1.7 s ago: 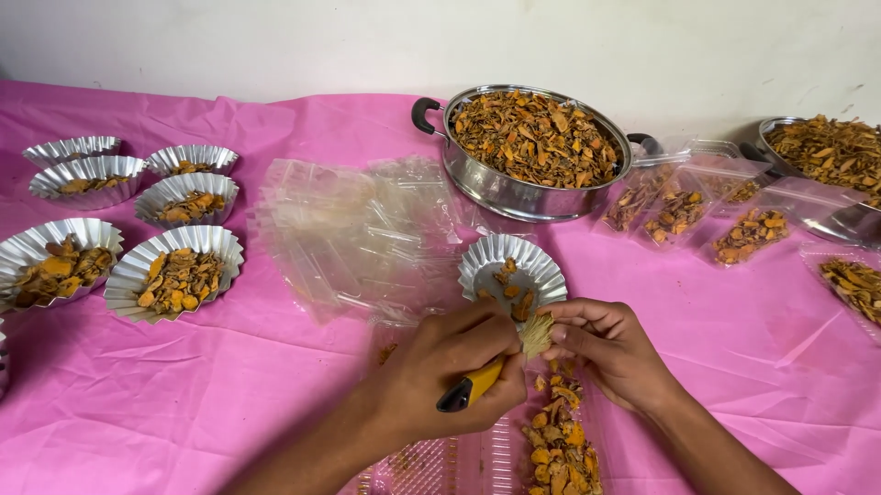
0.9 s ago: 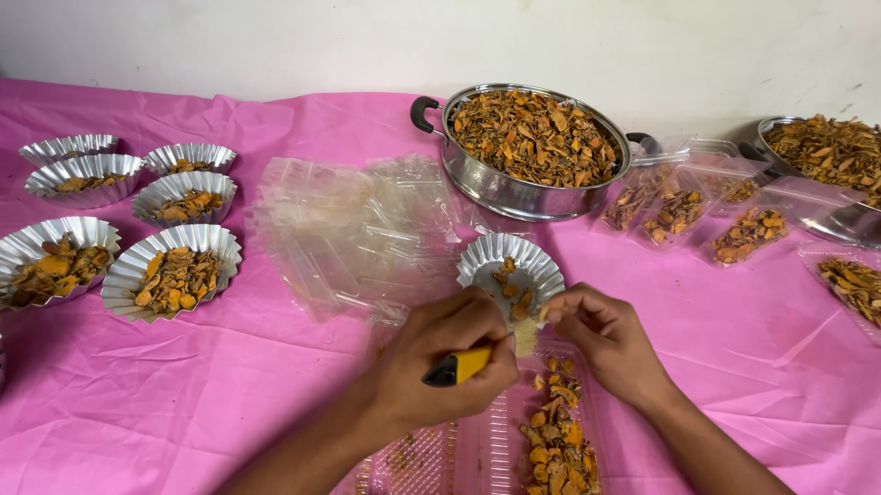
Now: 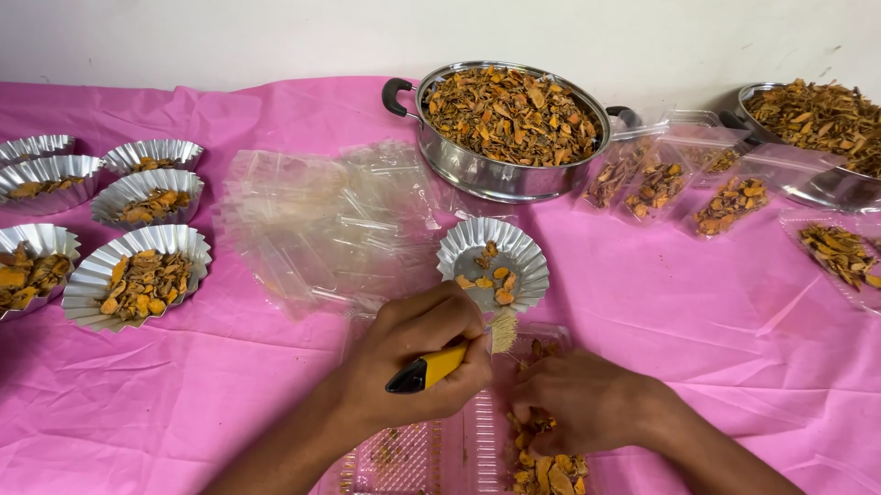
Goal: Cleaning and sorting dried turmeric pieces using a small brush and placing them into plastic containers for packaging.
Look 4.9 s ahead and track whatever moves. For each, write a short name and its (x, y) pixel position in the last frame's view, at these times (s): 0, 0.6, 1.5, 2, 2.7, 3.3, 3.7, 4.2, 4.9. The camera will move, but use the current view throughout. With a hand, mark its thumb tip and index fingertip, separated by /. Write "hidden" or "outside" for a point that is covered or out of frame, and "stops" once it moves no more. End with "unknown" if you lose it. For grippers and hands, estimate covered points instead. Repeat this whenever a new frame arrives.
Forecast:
small brush with yellow and black handle: (449, 360) (446, 379) (482, 392) (463, 391) (466, 413) (420, 362) (413, 301) (418, 316) (432, 333)
small dried turmeric piece: hidden (514, 367) (524, 338) (519, 331) (530, 337) (516, 327) (507, 277) hidden hidden
left hand: (469, 333)/(458, 348) (474, 352)/(463, 361) (498, 364)/(481, 385) (484, 363)/(469, 382) (485, 372)/(471, 397) (457, 348)/(444, 360) (444, 294)/(441, 300) (457, 301)/(443, 315) (467, 319)/(454, 332)
right hand: (535, 454)/(539, 435) (517, 365)/(524, 369) (528, 328)/(525, 326) (525, 332)/(524, 335) (533, 330)/(522, 326) (529, 327)/(518, 328) (517, 272)/(511, 266) (557, 397)/(549, 402) (569, 425)/(574, 419)

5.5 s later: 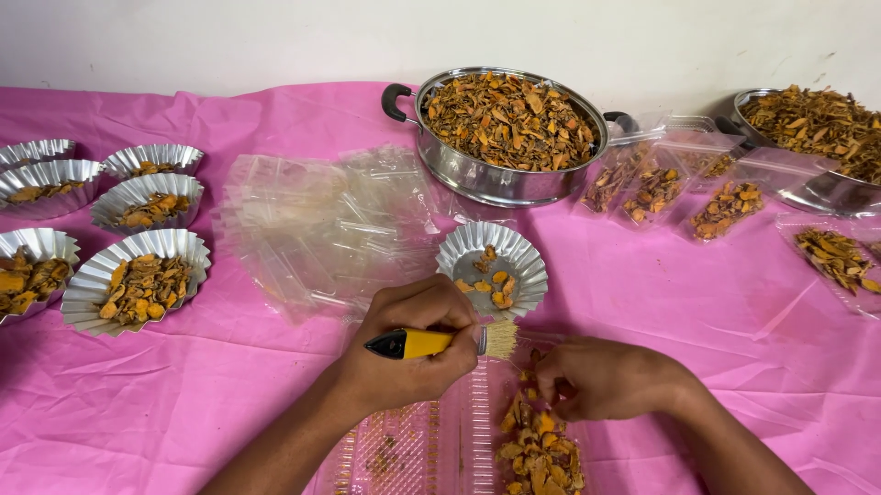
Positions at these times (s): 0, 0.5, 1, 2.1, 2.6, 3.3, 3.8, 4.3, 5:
small brush with yellow and black handle: (438, 344) (441, 352) (455, 375) (435, 380) (460, 378) (480, 380) (458, 389) (453, 391) (459, 395)
broad dried turmeric slice: hidden hidden (536, 368) (540, 331) (549, 334) (547, 348) (536, 348) (527, 349) (525, 349)
left hand: (468, 329)/(454, 341) (477, 338)/(455, 349) (488, 361)/(475, 372) (471, 345)/(464, 358) (499, 361)/(496, 356) (498, 367)/(482, 376) (523, 355)/(533, 338) (508, 348)/(512, 345) (500, 365)/(498, 360)
right hand: (558, 417)/(549, 414) (560, 435)/(554, 420) (540, 372)/(552, 369) (544, 340)/(524, 313) (549, 343)/(523, 326) (545, 347)/(522, 322) (536, 356)/(514, 335) (530, 360)/(511, 345) (532, 355)/(510, 328)

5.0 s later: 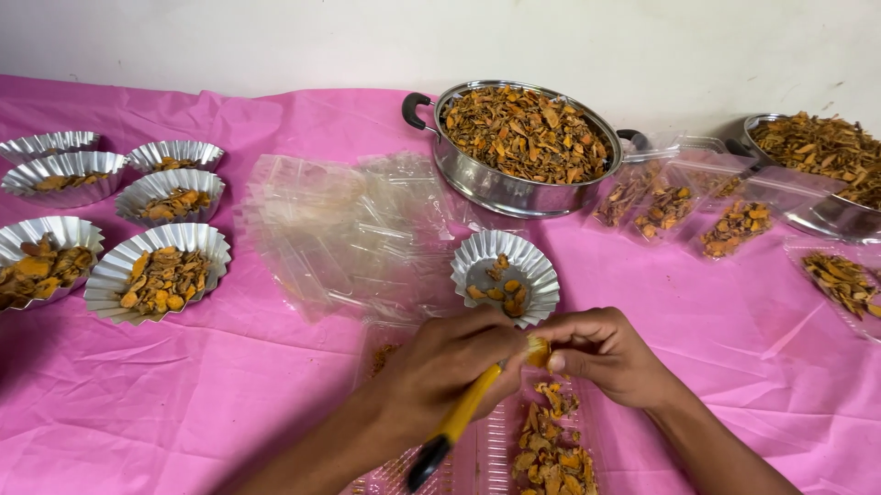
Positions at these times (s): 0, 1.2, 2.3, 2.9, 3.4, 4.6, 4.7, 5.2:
small brush with yellow and black handle: (478, 395) (482, 403) (466, 393) (460, 386) (492, 393) (471, 394) (493, 393) (472, 391)
left hand: (519, 368)/(517, 362) (540, 364)/(532, 366) (543, 362)/(549, 347) (529, 342)/(536, 338) (538, 367)/(530, 371) (531, 341)/(538, 332) (552, 373)/(538, 370) (525, 345)/(520, 349)
right hand: (546, 361)/(526, 333) (548, 361)/(528, 333) (545, 361)/(527, 334) (548, 357)/(531, 333) (554, 352)/(535, 325) (547, 361)/(530, 339) (555, 357)/(536, 325) (540, 364)/(520, 356)

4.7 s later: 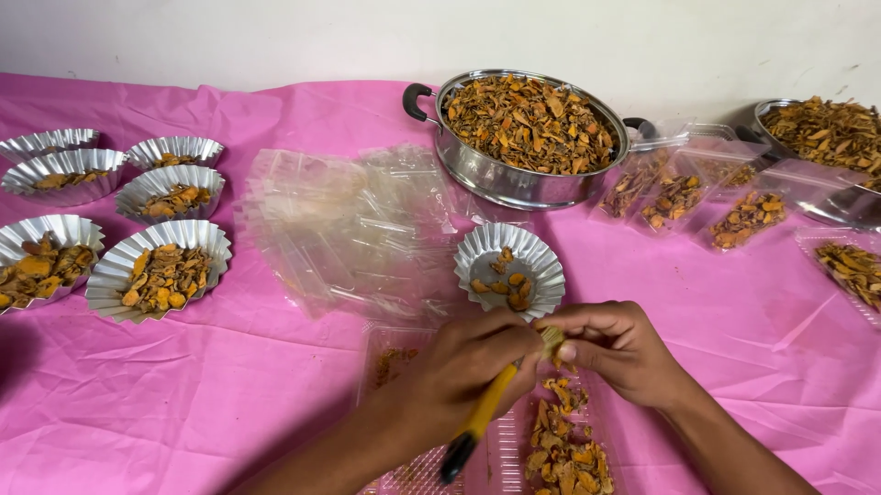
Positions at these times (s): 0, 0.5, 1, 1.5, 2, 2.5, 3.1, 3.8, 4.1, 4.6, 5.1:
small brush with yellow and black handle: (496, 392) (474, 390) (460, 379) (465, 388) (455, 373) (481, 378) (453, 341) (449, 356) (459, 359) (474, 373) (462, 360)
broad dried turmeric slice: (556, 349) (538, 349) (550, 343) (550, 334) (555, 342) (546, 334) (527, 286) (509, 286) stops
left hand: (555, 370)/(541, 368) (528, 342)/(522, 346) (509, 328)/(517, 331) (532, 340)/(539, 330) (526, 332)/(535, 326) (520, 347)/(527, 347) (507, 315)/(509, 312) (506, 334)/(518, 316) (519, 340)/(526, 322) (512, 360)/(542, 347) (501, 338)/(524, 323)
right hand: (558, 353)/(539, 321) (543, 360)/(522, 352) (561, 350)/(537, 326) (547, 329)/(541, 323) (557, 353)/(540, 311) (555, 340)/(536, 315) (527, 282)/(529, 250) (557, 434)/(553, 417) (555, 431)/(547, 413) (544, 386)/(529, 383) (560, 367)/(536, 336)

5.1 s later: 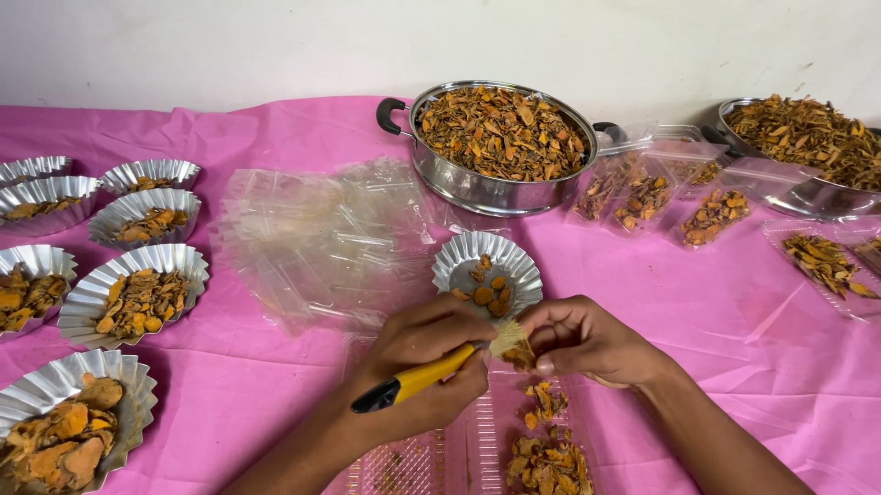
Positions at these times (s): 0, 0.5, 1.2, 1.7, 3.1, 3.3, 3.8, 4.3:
small brush with yellow and black handle: (435, 371) (439, 382) (455, 394) (470, 390) (424, 363) (442, 375) (457, 384) (474, 387)
rough dried turmeric slice: (520, 353) (533, 347) (540, 348) (534, 339) hidden hidden hidden hidden
small dried turmeric piece: hidden hidden hidden hidden hidden (542, 386) (542, 390) (522, 344)
left hand: (473, 347)/(494, 332) (486, 354)/(504, 337) (495, 369)/(519, 348) (476, 388)/(470, 395) (440, 334)/(449, 343) (450, 353)/(464, 354) (462, 365)/(468, 368) (476, 383)/(470, 386)
right hand: (537, 372)/(513, 342) (545, 354)/(512, 324) (546, 357)/(518, 333) (552, 349)/(522, 316) (535, 306)/(523, 292) (543, 399)/(546, 396) (546, 396)/(543, 403) (520, 343)/(508, 336)

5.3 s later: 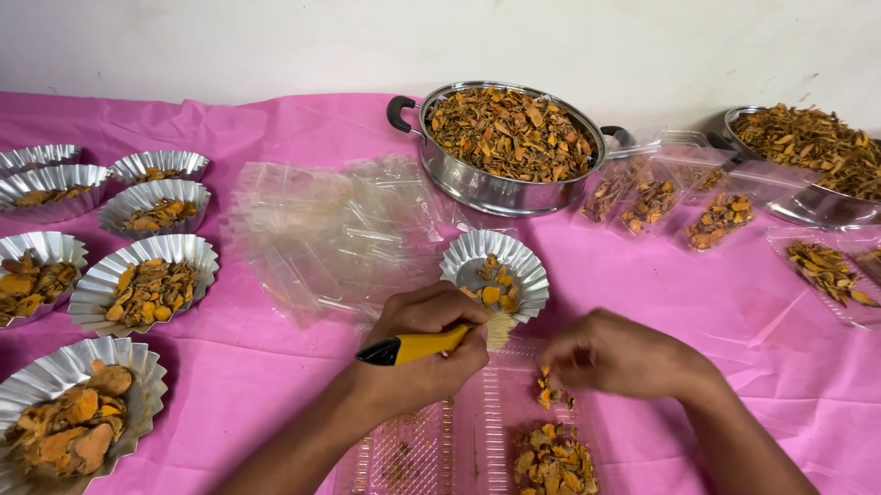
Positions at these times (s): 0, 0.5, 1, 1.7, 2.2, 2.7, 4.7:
small brush with yellow and black handle: (431, 345) (444, 360) (445, 364) (455, 383) (453, 370) (453, 367) (397, 398)
thin dried turmeric slice: hidden hidden hidden (533, 366) (531, 328) (520, 327) hidden
left hand: (475, 327)/(483, 324) (473, 334)/(479, 338) (467, 335)/(479, 343) (491, 360)/(509, 359) (506, 347)/(520, 336) (481, 354)/(492, 359) (422, 348)/(425, 314)
right hand: (556, 378)/(534, 387) outside/(575, 453) (565, 453)/(568, 444) (544, 378)/(533, 371) (528, 343)/(507, 316) (528, 344)/(517, 315) unknown

